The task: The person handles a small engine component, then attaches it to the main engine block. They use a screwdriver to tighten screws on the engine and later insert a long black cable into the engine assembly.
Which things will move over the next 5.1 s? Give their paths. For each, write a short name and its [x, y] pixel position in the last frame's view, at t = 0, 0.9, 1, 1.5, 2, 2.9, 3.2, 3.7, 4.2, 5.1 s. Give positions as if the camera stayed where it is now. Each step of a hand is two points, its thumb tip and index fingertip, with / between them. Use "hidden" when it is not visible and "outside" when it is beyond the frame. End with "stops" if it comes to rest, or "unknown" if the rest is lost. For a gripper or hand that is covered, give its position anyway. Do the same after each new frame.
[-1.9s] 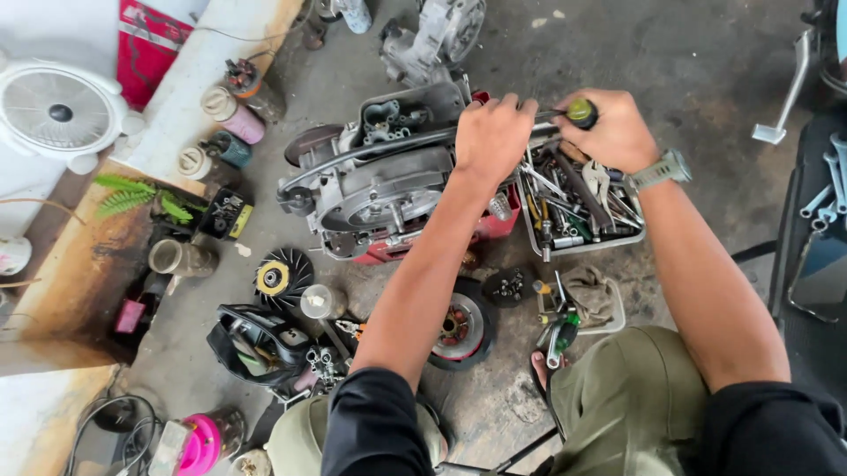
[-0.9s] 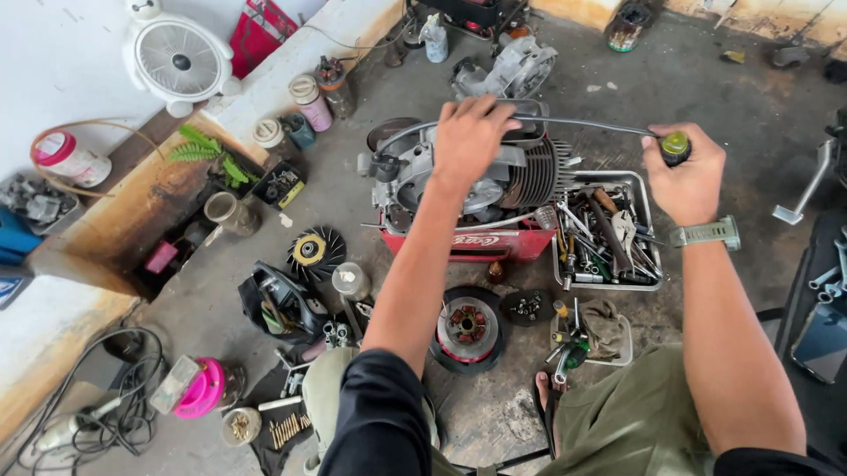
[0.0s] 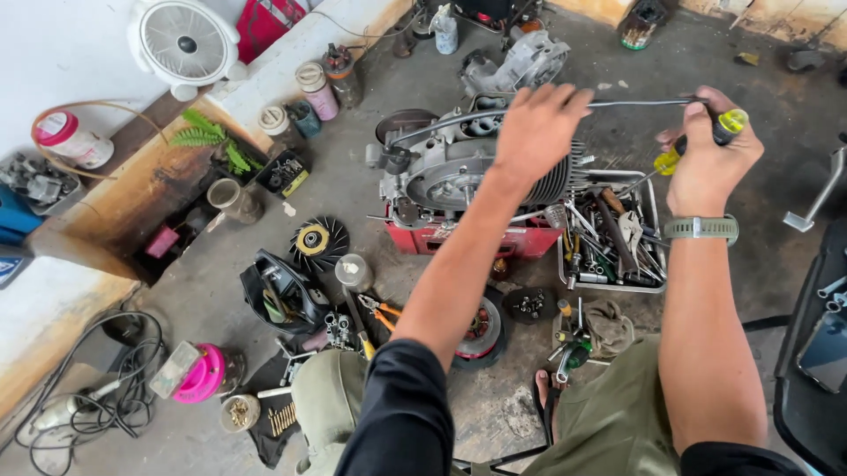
yellow and black screwdriver: [686, 149] [669, 151] [672, 147] [671, 142] [532, 154] [470, 140] [464, 139] [469, 140] [474, 141] [520, 170]
long black cable: [556, 106] [556, 94] [555, 100] [556, 108] [540, 110] [500, 106] [490, 102] [491, 100] [493, 100] [512, 126]
left hand: [574, 107]/[587, 93] [626, 103]/[630, 91] [616, 104]/[619, 89] [500, 113]/[496, 97] [381, 149]/[386, 134] [391, 143]/[391, 136] [393, 140]/[388, 134] [396, 144]/[392, 134] stops
right hand: [695, 100]/[698, 95] [683, 101]/[688, 102] [690, 100]/[697, 100] [705, 93]/[707, 96] [531, 119]/[535, 105] [493, 107]/[505, 107] [490, 102]/[505, 104] [492, 98]/[496, 103] [489, 93]/[500, 105] [522, 130]/[524, 139]

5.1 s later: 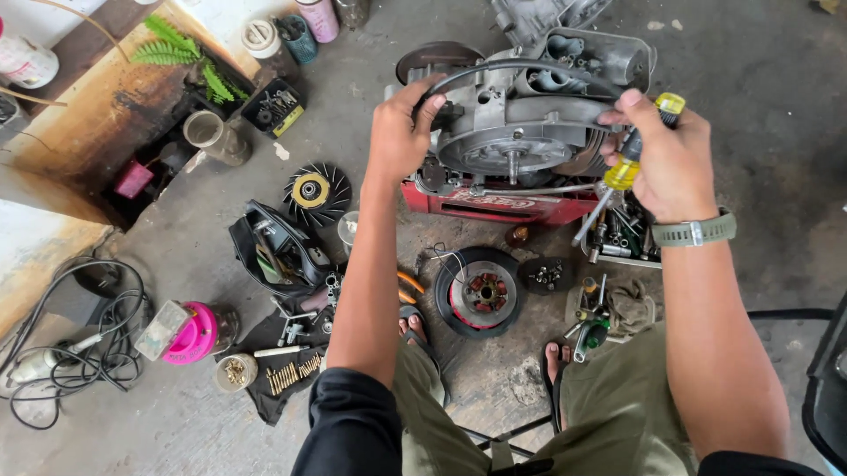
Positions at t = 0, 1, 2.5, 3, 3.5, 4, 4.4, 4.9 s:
yellow and black screwdriver: [630, 156] [538, 264] [503, 289] [481, 292] stops
long black cable: [611, 87] hidden hidden hidden hidden [536, 87] [527, 89] [516, 90]
left hand: [442, 96]/[444, 76] [418, 123]/[420, 119] unknown
right hand: [626, 94]/[621, 106] [550, 264]/[554, 253] [505, 292]/[508, 284] [485, 301]/[488, 286] [505, 227]/[503, 218] [439, 95]/[432, 78] [445, 86]/[434, 83] [444, 90]/[439, 86]

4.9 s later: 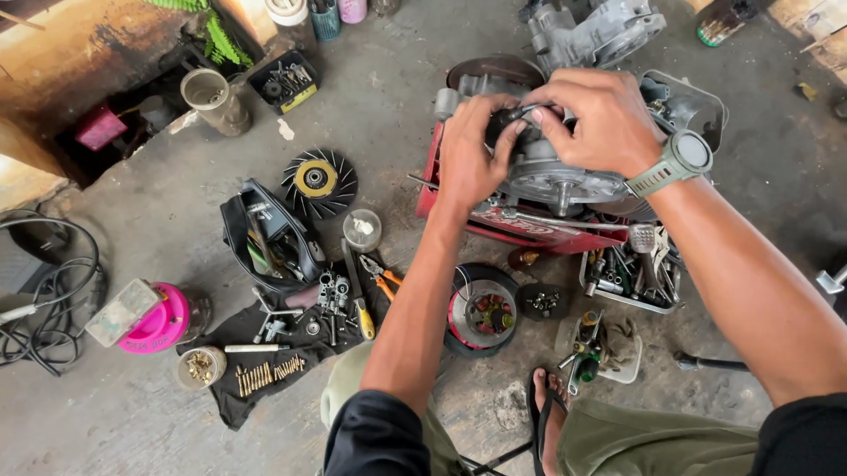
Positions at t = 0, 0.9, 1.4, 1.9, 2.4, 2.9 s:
long black cable: [622, 127] [588, 132] hidden hidden hidden [594, 114]
left hand: [524, 123]/[517, 109] [513, 137]/[487, 117] [513, 138]/[487, 115] [508, 140]/[498, 111] [504, 136]/[505, 100] [511, 142]/[508, 104]
right hand: [537, 111]/[530, 105] [524, 129]/[506, 107] [517, 123]/[536, 109] [511, 126]/[538, 113] [513, 108]/[554, 114] [552, 103]/[544, 100]

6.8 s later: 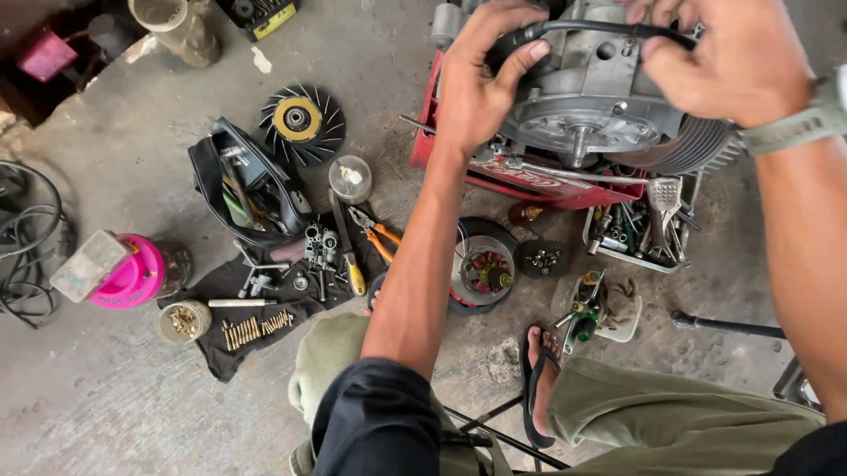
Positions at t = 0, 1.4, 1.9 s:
long black cable: [668, 36] [730, 55] [731, 54]
left hand: [546, 46]/[544, 16] [558, 37]/[564, 16] [542, 48]/[539, 16]
right hand: [661, 48]/[638, 24] [735, 50]/[710, 36] [739, 46]/[722, 27]

